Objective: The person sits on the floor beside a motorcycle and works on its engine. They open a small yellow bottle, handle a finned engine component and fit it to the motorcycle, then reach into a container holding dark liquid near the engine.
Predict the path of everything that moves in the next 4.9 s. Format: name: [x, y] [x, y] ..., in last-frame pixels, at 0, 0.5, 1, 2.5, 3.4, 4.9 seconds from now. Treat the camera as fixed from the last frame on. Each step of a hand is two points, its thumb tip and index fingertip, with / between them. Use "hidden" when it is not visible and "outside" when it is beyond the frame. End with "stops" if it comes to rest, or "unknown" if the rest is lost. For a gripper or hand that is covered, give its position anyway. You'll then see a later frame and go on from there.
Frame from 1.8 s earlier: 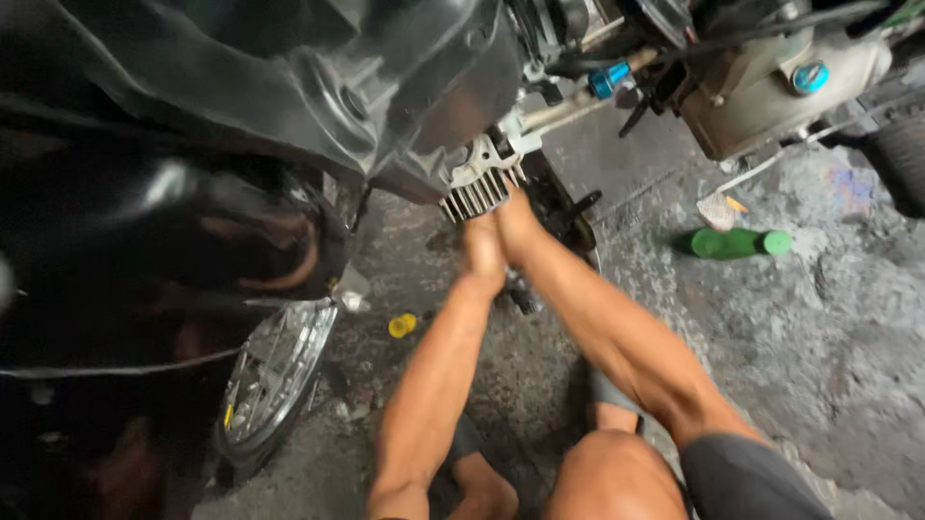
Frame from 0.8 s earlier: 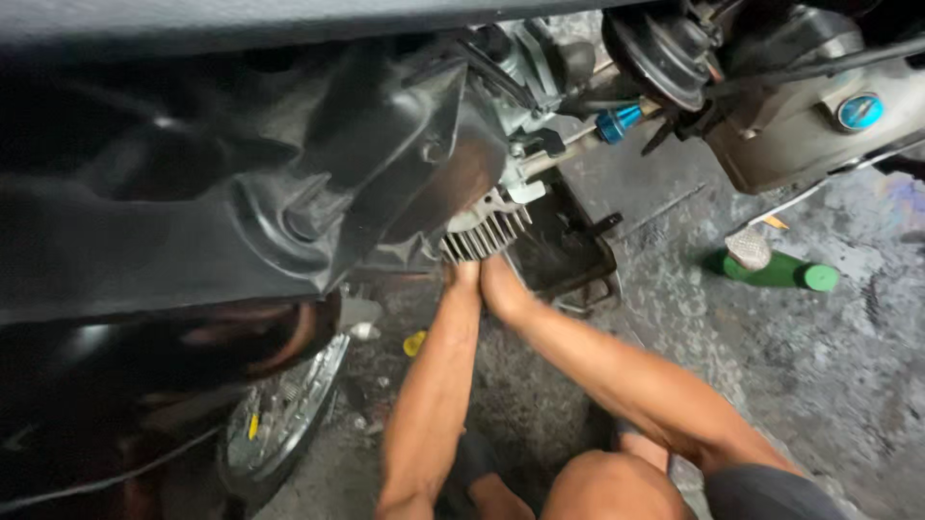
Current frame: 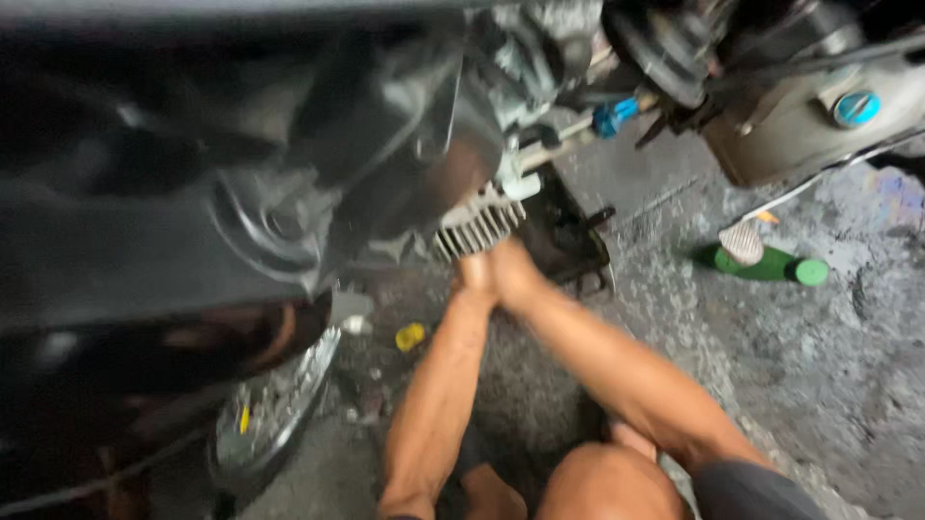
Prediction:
small yellow bottle: [410, 337] [410, 337] [410, 337] [410, 337] [410, 337] [448, 346]
yellow bottle cap: [405, 339] [405, 339] [405, 339] [405, 339] hidden [445, 351]
left hand: [483, 222]/[484, 196] [469, 243]/[480, 201] [470, 232]/[479, 205] [469, 208]/[483, 187] [420, 292]/[421, 273] [389, 416]/[367, 404]
right hand: [468, 234]/[462, 216] [462, 252]/[458, 228] [482, 190]/[480, 180] [467, 205]/[456, 193] [546, 252]/[571, 220] [387, 423]/[389, 399]

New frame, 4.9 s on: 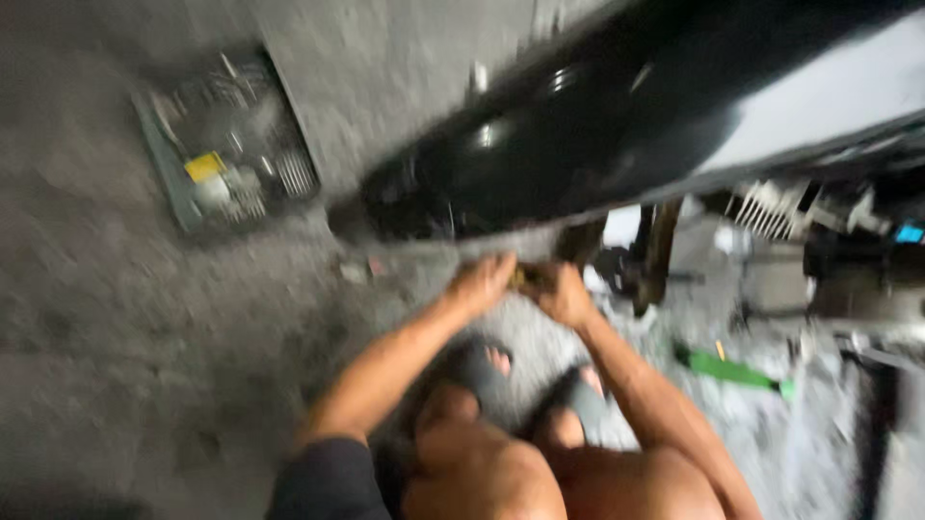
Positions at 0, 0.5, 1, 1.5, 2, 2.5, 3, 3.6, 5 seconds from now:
small yellow bottle: [516, 276] [529, 297] [510, 300] [512, 311] hidden hidden hidden [462, 263] [458, 258]
yellow bottle cap: [522, 277] [530, 289] [530, 316] [521, 325] [517, 332] [528, 319] [520, 301] hidden [464, 288]
left hand: [520, 284]/[514, 260] [528, 295]/[539, 267] [509, 287]/[512, 272] [513, 292]/[515, 278] [522, 293]/[520, 280] [494, 276]/[492, 255] [466, 269]/[454, 248] [508, 271]/[496, 241] [687, 263]/[689, 243]
right hand: [518, 287]/[523, 272] [521, 294]/[526, 280] [526, 328]/[530, 287] [519, 338]/[522, 287] [514, 338]/[515, 293] [527, 321]/[530, 292] [510, 296]/[517, 276] [721, 349]/[732, 310] [789, 367]/[827, 314]

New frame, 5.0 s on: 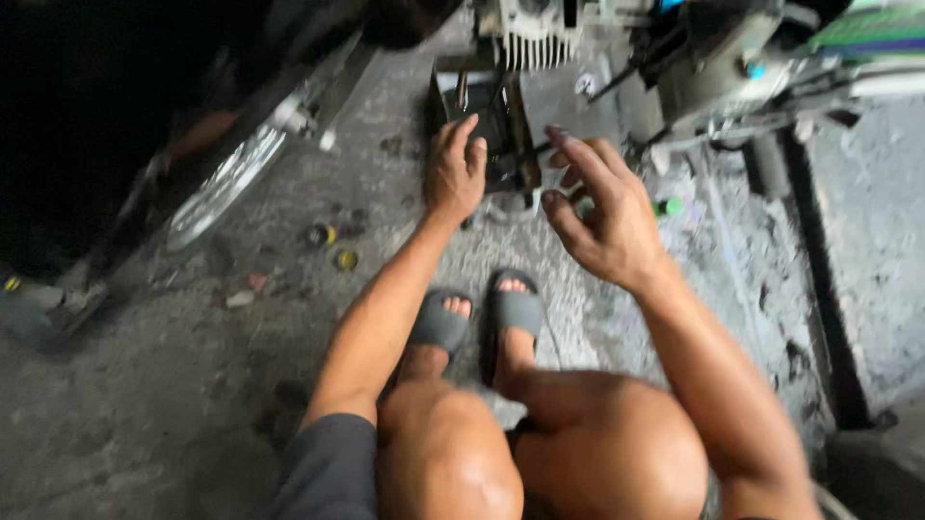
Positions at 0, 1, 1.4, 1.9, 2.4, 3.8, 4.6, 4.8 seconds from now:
left hand: [479, 138]/[471, 116] [508, 82]/[506, 88] [512, 84]/[511, 88] [484, 78]/[499, 73] [511, 84]/[516, 83] [507, 81]/[506, 64] [526, 86]/[522, 69] [515, 84]/[512, 77]
right hand: [549, 203]/[549, 132] [549, 67]/[553, 20] [554, 75]/[555, 31] [544, 66]/[554, 23] [567, 66]/[566, 22] [546, 58]/[555, 7] [539, 60]/[523, 58] [516, 57]/[501, 53]

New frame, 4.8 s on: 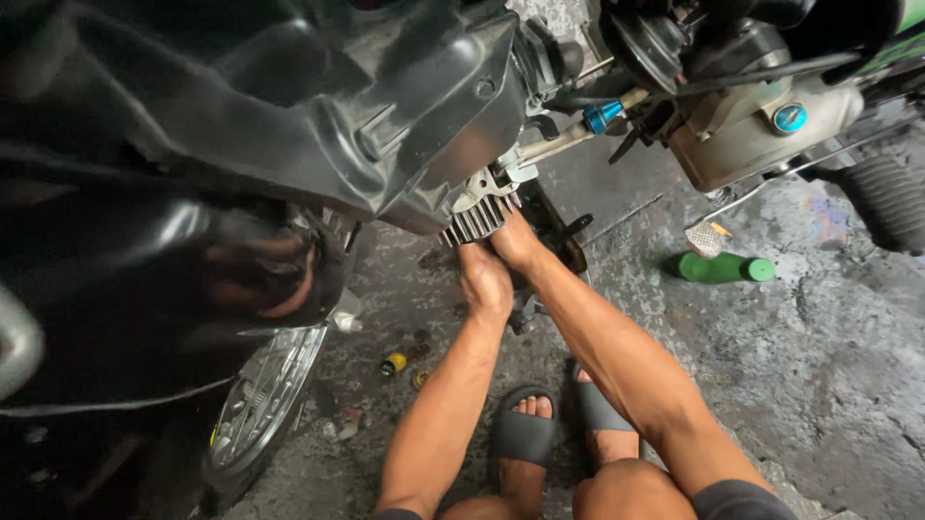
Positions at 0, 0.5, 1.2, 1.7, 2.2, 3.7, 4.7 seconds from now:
left hand: [483, 224]/[484, 210] [464, 210]/[485, 204] [469, 232]/[495, 244] [474, 203]/[493, 199] [470, 211]/[486, 206] [479, 221]/[496, 206] [476, 197]/[490, 182]
right hand: [475, 197]/[464, 192] [485, 216]/[475, 208] [566, 296]/[557, 285] [486, 206]/[467, 193] [491, 208]/[474, 205] [498, 201]/[473, 208] [481, 192]/[469, 182]

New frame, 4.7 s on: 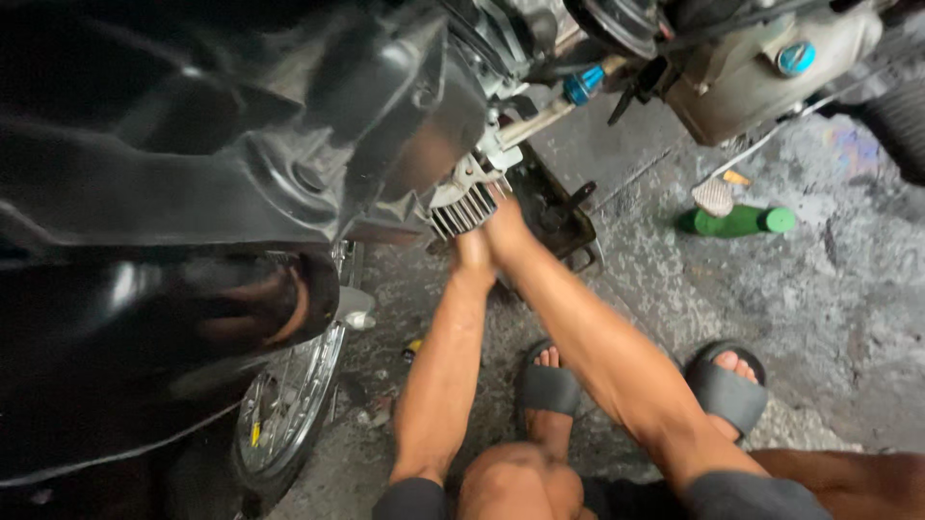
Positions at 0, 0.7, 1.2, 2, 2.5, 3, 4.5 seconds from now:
left hand: [466, 183]/[480, 163] [472, 202]/[479, 172] [491, 221]/[488, 200] [486, 222]/[490, 227] [478, 220]/[483, 212] [474, 216]/[481, 209] [472, 169]/[484, 161]
right hand: [469, 177]/[457, 167] [461, 186]/[454, 181] [467, 180]/[461, 180] [468, 231]/[465, 196] [481, 231]/[452, 190] [475, 246]/[451, 199] [466, 155]/[451, 155]

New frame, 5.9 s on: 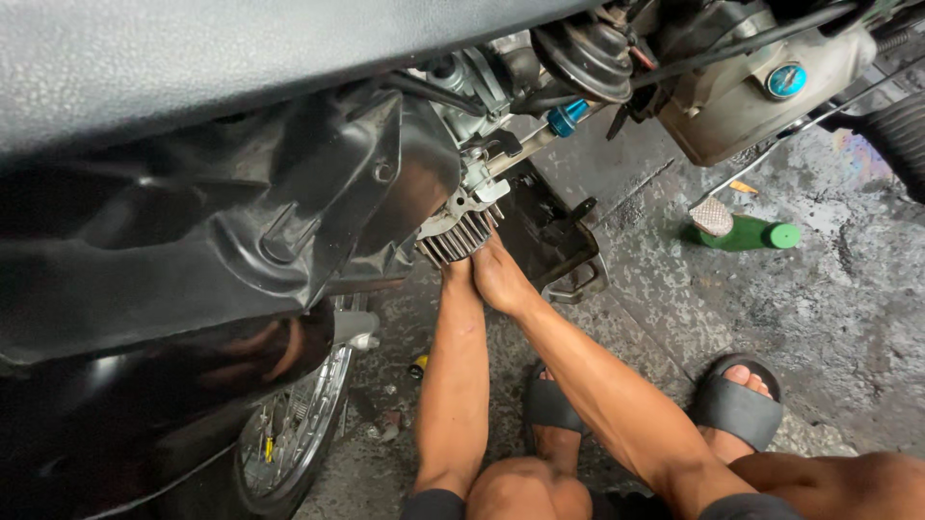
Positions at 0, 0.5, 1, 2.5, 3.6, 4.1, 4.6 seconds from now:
left hand: [450, 195]/[460, 182] [456, 191]/[466, 178] [469, 210]/[478, 196] [463, 203]/[471, 186] [467, 226]/[472, 208] [459, 213]/[470, 193] [453, 214]/[453, 186]
right hand: [471, 230]/[457, 210] [477, 221]/[460, 216] [466, 199]/[459, 179] [461, 205]/[452, 188] [469, 205]/[486, 169] [455, 207]/[448, 188] [456, 199]/[465, 158]

